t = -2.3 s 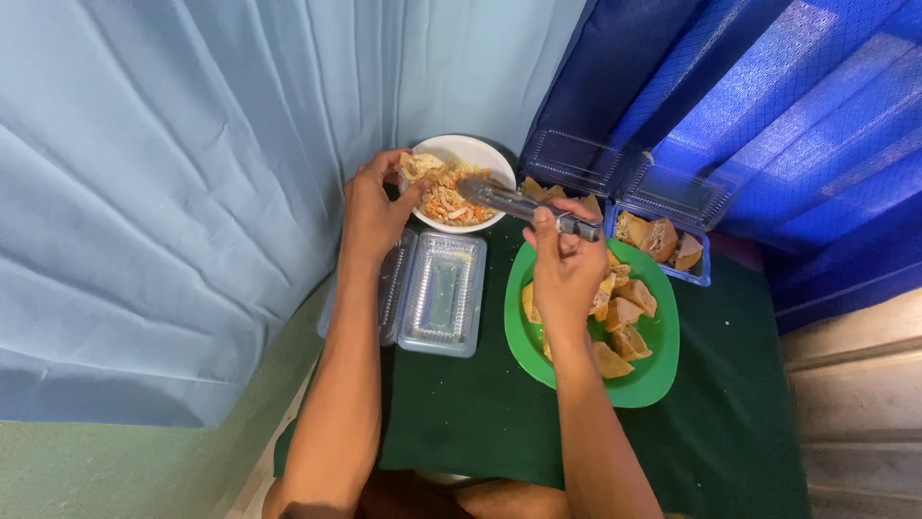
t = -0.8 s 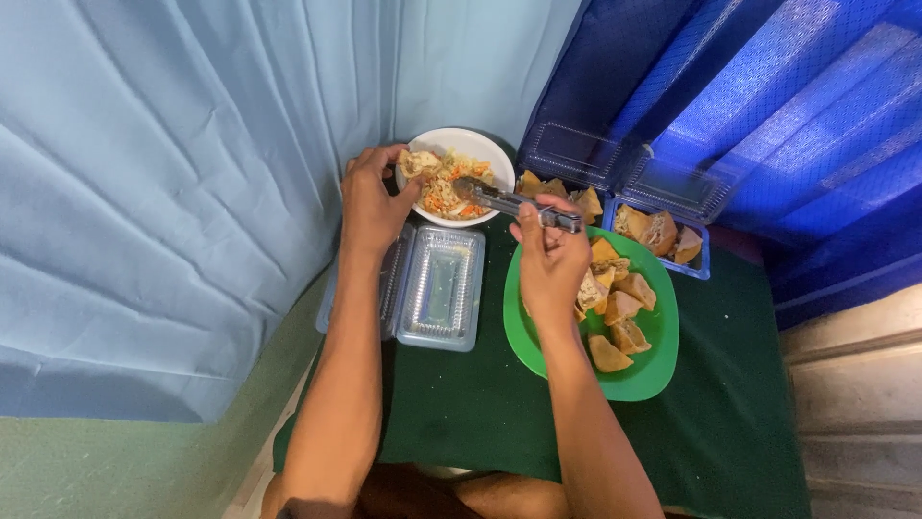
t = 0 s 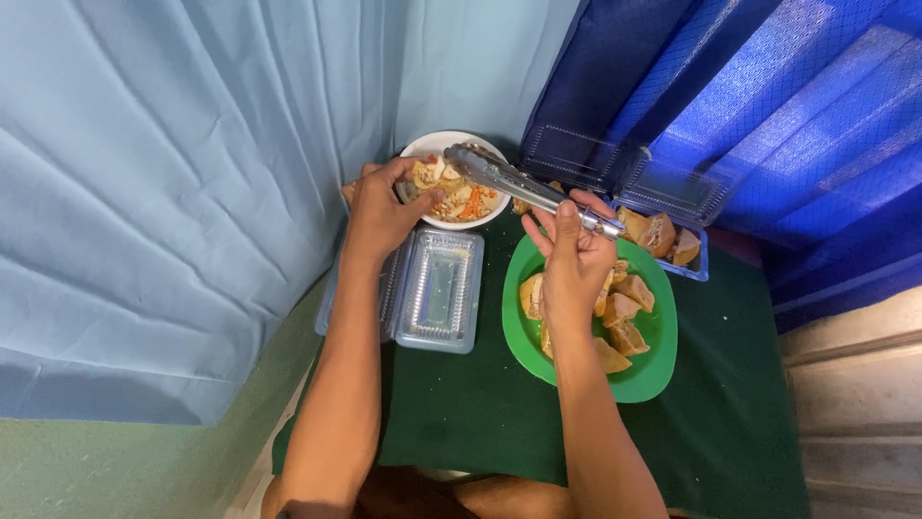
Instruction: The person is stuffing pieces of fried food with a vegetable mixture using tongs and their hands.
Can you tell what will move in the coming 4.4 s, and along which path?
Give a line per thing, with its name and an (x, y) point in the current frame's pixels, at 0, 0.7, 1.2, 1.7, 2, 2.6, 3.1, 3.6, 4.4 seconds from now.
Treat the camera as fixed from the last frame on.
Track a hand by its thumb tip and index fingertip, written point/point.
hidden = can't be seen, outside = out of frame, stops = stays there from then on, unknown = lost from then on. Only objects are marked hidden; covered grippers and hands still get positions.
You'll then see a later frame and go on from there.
metal tongs: (533, 192) (524, 199) (539, 198) (540, 198) (541, 198) (534, 214) (528, 215) (553, 203) (555, 201)
right hand: (570, 203)/(576, 195) (553, 207)/(560, 197) (564, 209)/(574, 199) (571, 209)/(581, 200) (573, 204)/(584, 196) (549, 212)/(557, 207) (544, 212)/(557, 209) (582, 212)/(585, 207) (587, 207)/(595, 198)

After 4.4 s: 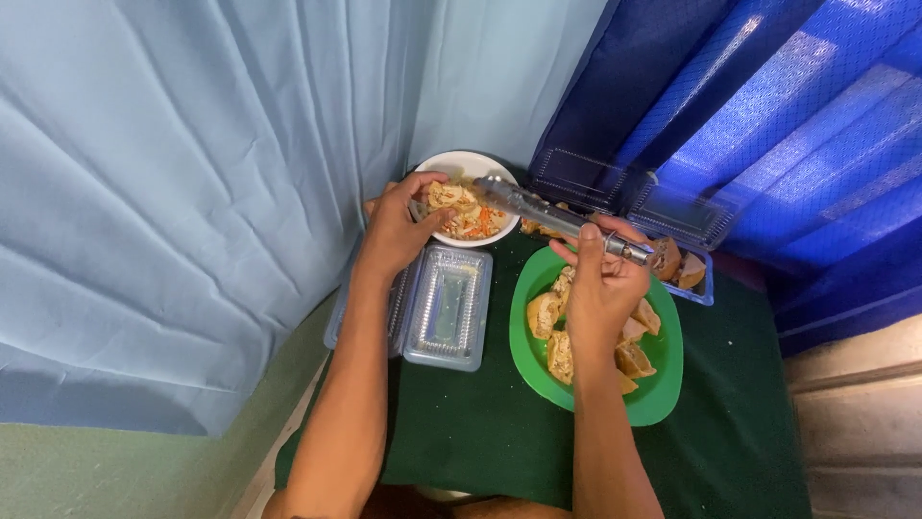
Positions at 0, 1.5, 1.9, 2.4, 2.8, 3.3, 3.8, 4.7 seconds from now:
metal tongs: (563, 221) (558, 232) (560, 232) (571, 236) (550, 235) (567, 227) (503, 230) (562, 215)
fried tofu piece: (451, 198) (452, 196) (452, 197) (454, 197) (460, 201) (441, 184) (422, 174) (447, 189)
left hand: (452, 218)/(445, 183) (454, 221)/(452, 177) (452, 222)/(450, 179) (454, 219)/(449, 171) (463, 226)/(459, 183) (442, 204)/(428, 166) (432, 187)/(409, 162) (446, 212)/(436, 169)
right hand: (595, 227)/(603, 219) (578, 248)/(593, 231) (584, 247)/(599, 231) (591, 250)/(607, 232) (562, 249)/(582, 230) (588, 243)/(607, 227) (509, 238)/(526, 222) (596, 230)/(608, 218)

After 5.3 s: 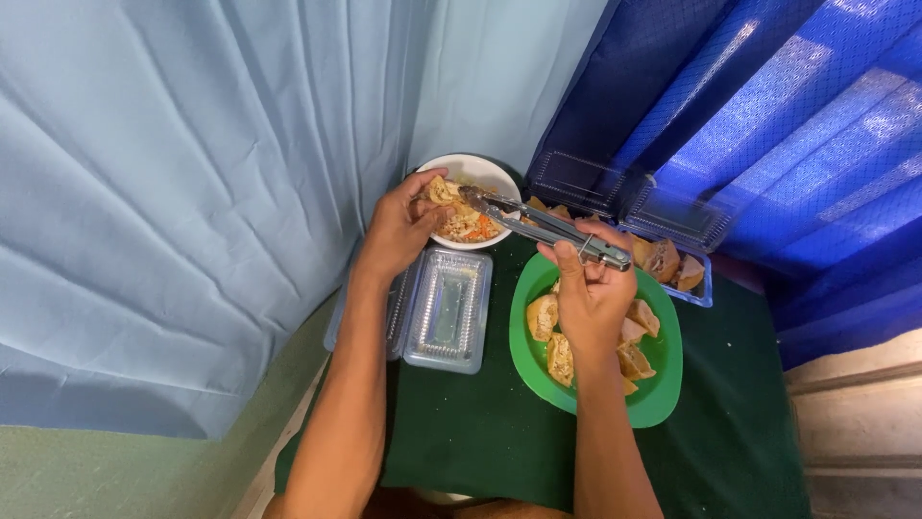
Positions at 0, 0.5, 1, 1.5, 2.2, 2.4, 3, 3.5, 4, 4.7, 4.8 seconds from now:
metal tongs: (547, 226) (581, 222) (542, 225) (515, 228) (553, 214) (552, 219) (551, 229) (568, 225) (523, 222) (520, 177) (529, 170)
fried tofu piece: (445, 192) (425, 175) (420, 169) (421, 174) (443, 189) (443, 188) (448, 191) (449, 191) (422, 171) (430, 155) (431, 155)
left hand: (449, 215)/(442, 173) (431, 193)/(418, 159) (429, 182)/(407, 153) (427, 186)/(407, 155) (453, 209)/(442, 170) (448, 210)/(444, 168) (448, 216)/(441, 164) (446, 210)/(436, 164) (430, 182)/(408, 149) (435, 159)/(412, 130) (438, 161)/(413, 135)
right hand: (566, 243)/(584, 229) (595, 230)/(612, 224) (551, 228)/(571, 218) (522, 230)/(537, 221) (586, 228)/(598, 220) (579, 236)/(596, 223) (577, 245)/(594, 229) (593, 236)/(608, 220) (529, 220)/(545, 216) (526, 158)/(543, 162) (532, 151)/(551, 156)

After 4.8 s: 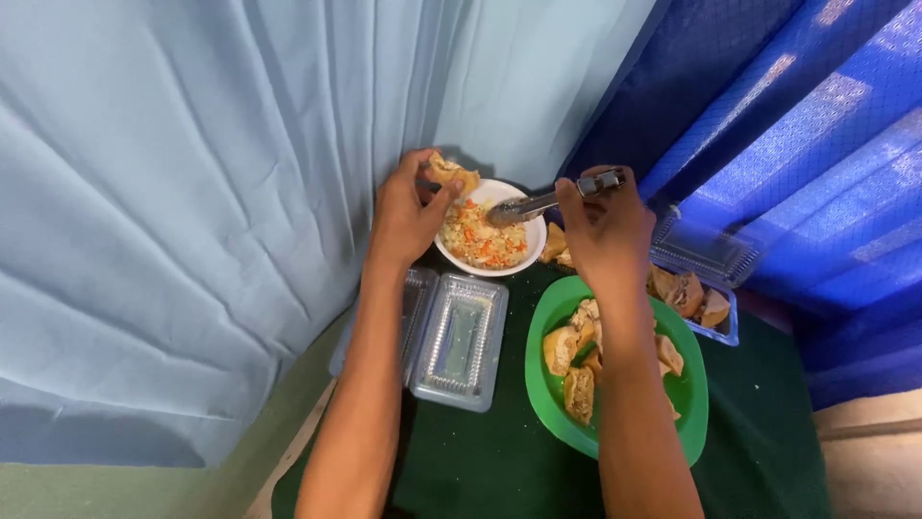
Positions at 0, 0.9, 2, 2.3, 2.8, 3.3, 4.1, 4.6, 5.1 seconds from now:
metal tongs: (555, 198) (562, 197) (564, 193) (563, 197) (595, 182) (591, 177) (565, 194) (585, 184) (574, 189)
fried tofu piece: (452, 174) (441, 182) (442, 184) (444, 185) (453, 196) (463, 199) (442, 186) stops
left hand: (459, 182)/(435, 153) (449, 188)/(424, 161) (444, 195)/(424, 153) (446, 197)/(425, 156) (451, 206)/(445, 171) (464, 214)/(457, 175) (440, 198)/(429, 157) stops
right hand: (560, 178)/(579, 184) (559, 187)/(580, 182) (568, 183)/(588, 173) (567, 186)/(576, 182) (617, 168)/(623, 166) (624, 164)/(628, 158) (567, 184)/(583, 178) (598, 173)/(608, 166) (582, 179)/(598, 173)

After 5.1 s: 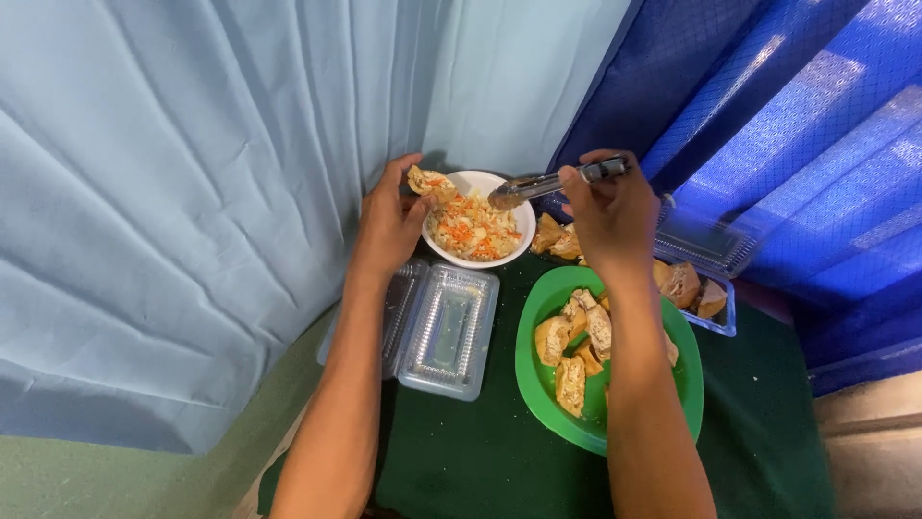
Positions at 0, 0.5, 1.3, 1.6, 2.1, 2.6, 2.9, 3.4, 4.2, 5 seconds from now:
metal tongs: (559, 182) (558, 183) (551, 167) (542, 173) (534, 176) (536, 176) (554, 178) (531, 198) (510, 203) (547, 169)
fried tofu piece: (431, 185) (433, 186) (444, 189) (443, 191) (451, 196) (438, 190) (422, 184) (424, 186) (423, 187) (448, 197)
left hand: (429, 198)/(418, 158) (429, 201)/(419, 157) (448, 207)/(429, 159) (447, 207)/(431, 160) (453, 220)/(435, 158) (457, 216)/(426, 155) (442, 207)/(415, 166) (446, 207)/(418, 166) (442, 209)/(409, 158) (467, 224)/(440, 172)
right hand: (566, 170)/(583, 165) (567, 174)/(580, 167) (584, 157)/(591, 149) (563, 162)/(572, 153) (553, 176)/(564, 161) (554, 172)/(568, 155) (568, 168)/(588, 161) (520, 191)/(544, 189) (511, 194)/(523, 191) (571, 161)/(581, 152)

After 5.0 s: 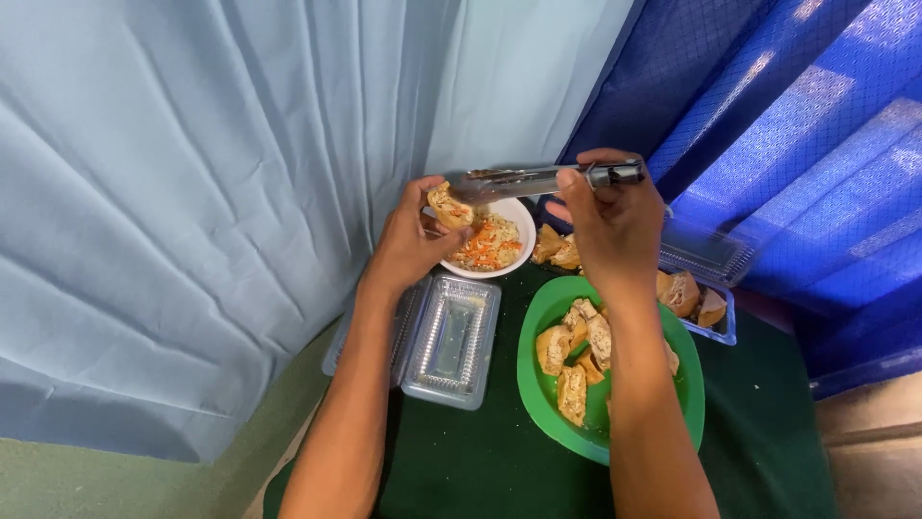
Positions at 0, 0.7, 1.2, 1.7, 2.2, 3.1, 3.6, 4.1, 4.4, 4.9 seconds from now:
metal tongs: (546, 180) (526, 194) (532, 192) (566, 176) (505, 217) (510, 210) (556, 187) (500, 215) (532, 202) (557, 189)
fried tofu piece: (449, 208) (446, 211) (442, 212) (426, 200) (419, 194) (428, 212) (424, 199) (421, 197) (424, 198) (447, 209)
left hand: (469, 234)/(441, 183) (469, 232)/(441, 186) (458, 234)/(444, 192) (452, 220)/(424, 187) (440, 205)/(399, 166) (437, 224)/(410, 176) (430, 217)/(405, 165) (425, 213)/(403, 158) (423, 212)/(406, 161) (454, 229)/(437, 164)
right hand: (569, 172)/(578, 163) (533, 194)/(548, 180) (543, 187)/(555, 174) (581, 167)/(592, 159) (500, 215)/(518, 202) (508, 209)/(522, 197) (565, 179)/(575, 169) (501, 220)/(509, 204) (540, 200)/(552, 184) (582, 183)/(589, 166)

